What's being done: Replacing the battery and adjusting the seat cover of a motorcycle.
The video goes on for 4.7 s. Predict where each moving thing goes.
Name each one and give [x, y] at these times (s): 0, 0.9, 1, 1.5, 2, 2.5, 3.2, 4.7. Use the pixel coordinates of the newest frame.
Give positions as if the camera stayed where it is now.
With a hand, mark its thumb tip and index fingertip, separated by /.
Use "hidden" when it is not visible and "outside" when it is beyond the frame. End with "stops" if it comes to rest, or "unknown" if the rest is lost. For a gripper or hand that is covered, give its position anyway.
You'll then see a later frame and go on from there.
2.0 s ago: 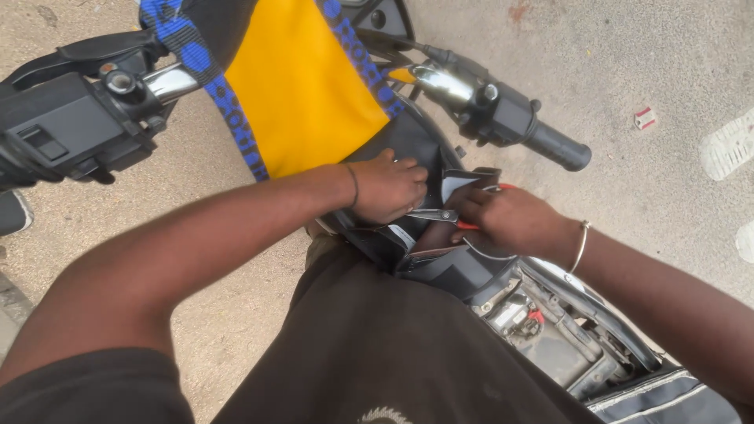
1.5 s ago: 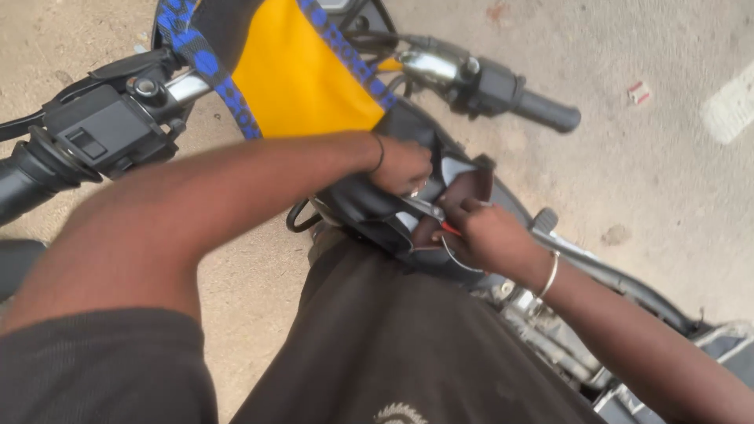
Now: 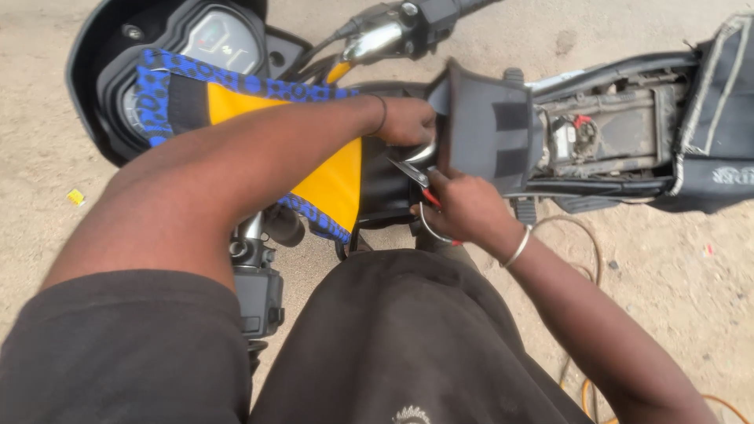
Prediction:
red-handled scissors: [426, 192] [409, 197] [406, 199] [405, 189] [432, 208] [580, 199] [594, 136] [594, 136]
black and blue tank cover with yellow-lined flap: [375, 165] [376, 167] [376, 166] [375, 163] [375, 165] [384, 144] [390, 158] [354, 143]
left hand: [426, 140]/[422, 142] [432, 138]/[426, 140] [431, 138]/[424, 139] [436, 134]/[426, 136] [445, 126]/[436, 125] [423, 221]/[425, 209] [435, 266]/[416, 251] [375, 141]/[361, 130]
right hand: [416, 210]/[435, 189] [386, 204]/[418, 207] [384, 204]/[415, 209] [372, 198]/[418, 188] [409, 218]/[444, 202] [570, 205]/[578, 200] [557, 185]/[554, 182] [406, 162]/[391, 128]

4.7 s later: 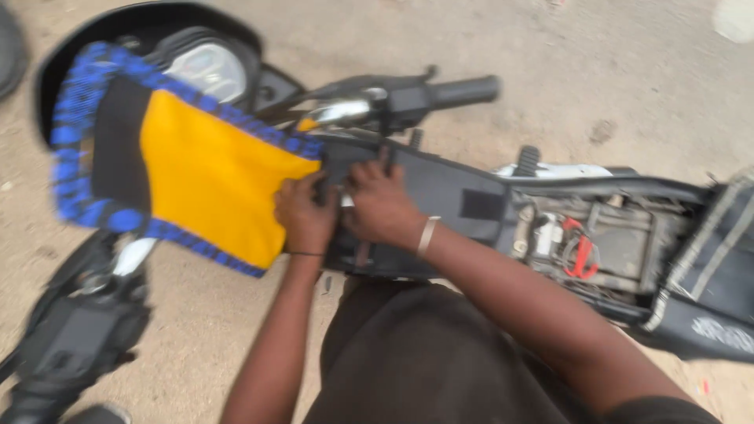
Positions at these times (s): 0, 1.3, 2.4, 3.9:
black and blue tank cover with yellow-lined flap: [309, 188] [325, 209] [346, 207] [331, 212]
left hand: [333, 190]/[321, 176] [314, 252]/[320, 257] [353, 229]/[349, 228] [382, 238]/[393, 238]
right hand: [353, 221]/[348, 184] [370, 215]/[362, 202] [377, 227]/[354, 207] [413, 273]/[401, 213]

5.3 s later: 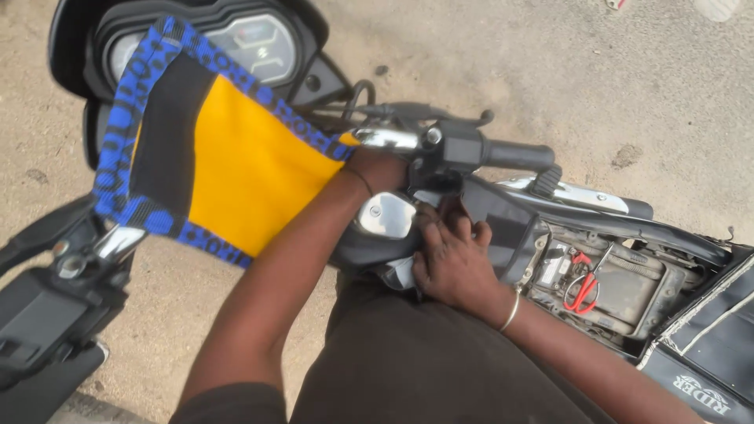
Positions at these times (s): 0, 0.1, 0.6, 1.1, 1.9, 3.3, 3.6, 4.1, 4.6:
black and blue tank cover with yellow-lined flap: [342, 206] [338, 207] [341, 222] [339, 225] [337, 222] [342, 238] [338, 231] [347, 236] [342, 225]
left hand: [413, 165]/[411, 154] [414, 165]/[414, 153] [408, 169]/[403, 162] [397, 189]/[368, 136] [382, 181]/[375, 150] [362, 226]/[290, 246] [353, 220]/[289, 243] [370, 224]/[293, 250] [372, 219]/[290, 233]
right hand: [418, 262]/[418, 218] [416, 261]/[419, 218] [416, 260]/[412, 202] [405, 254]/[396, 197] [421, 252]/[408, 213] [357, 212]/[359, 174] [358, 214]/[367, 165] [365, 217]/[363, 173] [361, 203]/[358, 172]

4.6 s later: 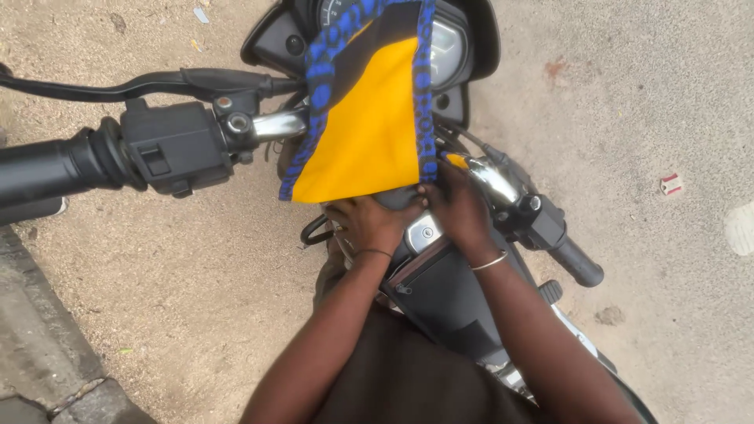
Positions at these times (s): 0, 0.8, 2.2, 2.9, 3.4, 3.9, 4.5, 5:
black and blue tank cover with yellow-lined flap: [395, 198] [399, 197] [411, 205] [439, 226] [454, 275] [461, 268] [456, 243] [461, 251]
motorcycle handlebar: [379, 139] [379, 139] [379, 139] [379, 139] [379, 139] [366, 123] [362, 104] [362, 121]
left hand: [424, 208]/[344, 178] [427, 212]/[396, 181] [426, 283]/[436, 243] [402, 229]/[391, 192] [403, 320]/[449, 327] [86, 200]/[82, 199] [241, 317]/[191, 341] [248, 334]/[193, 281]
right hand: [425, 189]/[436, 162] [442, 219]/[453, 187] [451, 312]/[496, 276] [471, 331]/[519, 306] [509, 336]/[497, 321] [530, 306]/[520, 292] [512, 304]/[512, 295] [518, 313]/[580, 318]

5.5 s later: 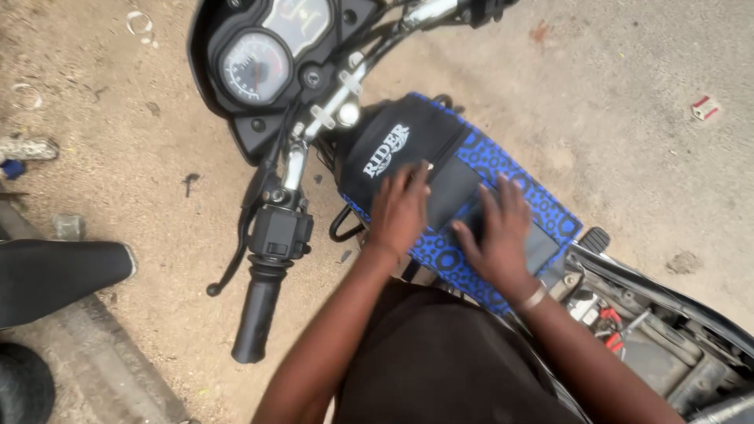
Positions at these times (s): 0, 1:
left hand: [427, 188]/[425, 164] [365, 256]/[355, 263]
right hand: [457, 226]/[483, 186] [434, 198]/[438, 169]

